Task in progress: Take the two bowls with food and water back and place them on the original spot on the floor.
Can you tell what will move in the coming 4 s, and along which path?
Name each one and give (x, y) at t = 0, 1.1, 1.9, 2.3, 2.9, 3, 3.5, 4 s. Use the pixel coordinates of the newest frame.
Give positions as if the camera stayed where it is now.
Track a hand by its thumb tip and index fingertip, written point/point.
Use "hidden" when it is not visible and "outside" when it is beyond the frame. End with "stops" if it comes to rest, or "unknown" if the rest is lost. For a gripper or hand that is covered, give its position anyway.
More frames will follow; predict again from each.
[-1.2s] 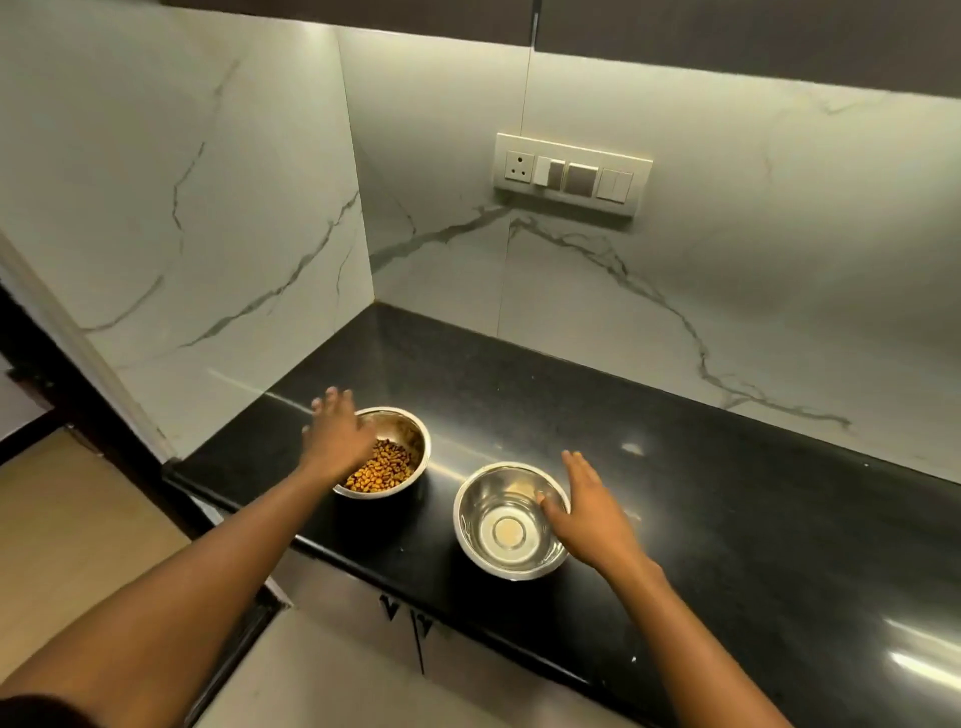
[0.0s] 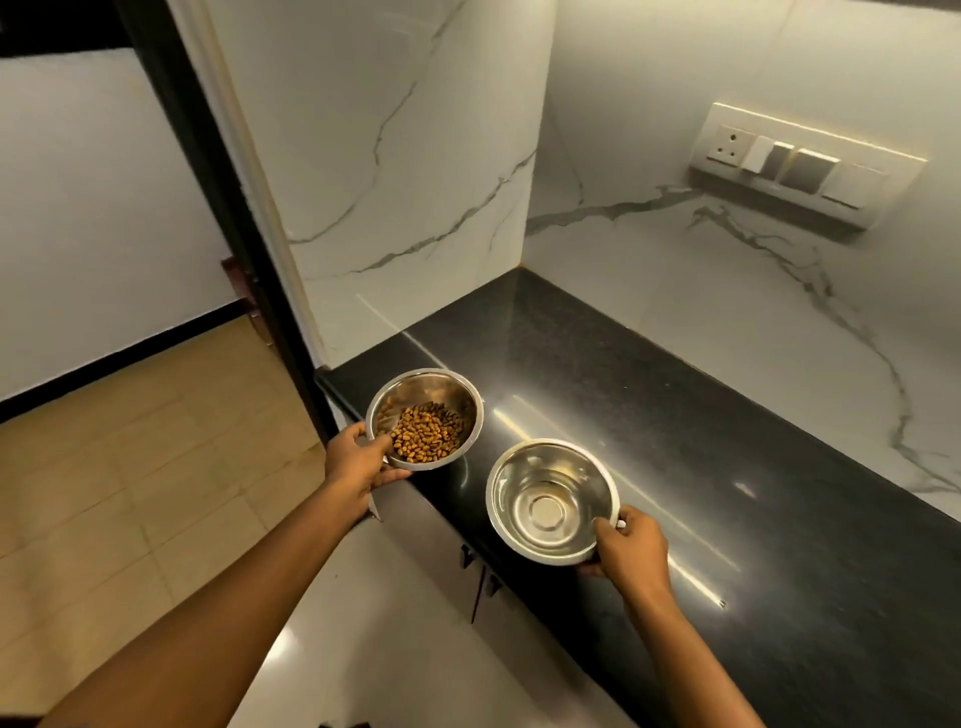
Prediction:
steel bowl of brown kibble: (425, 419) outside outside outside (0, 324) (20, 339) (96, 387) (103, 395)
steel bowl of water: (551, 501) (119, 392) (52, 284) (52, 259) (97, 306) (113, 322) (163, 370) (171, 379)
left hand: (384, 442)/(378, 429) outside outside outside (1, 342)/outside (25, 356)/(5, 364) (100, 399)/(84, 408) (107, 406)/(92, 416)
right hand: (599, 530)/(585, 518) (171, 392)/(160, 393) (91, 282)/(85, 281) (85, 261)/(83, 261) (120, 306)/(114, 299) (133, 322)/(129, 315) (174, 370)/(181, 368) (183, 379)/(190, 377)

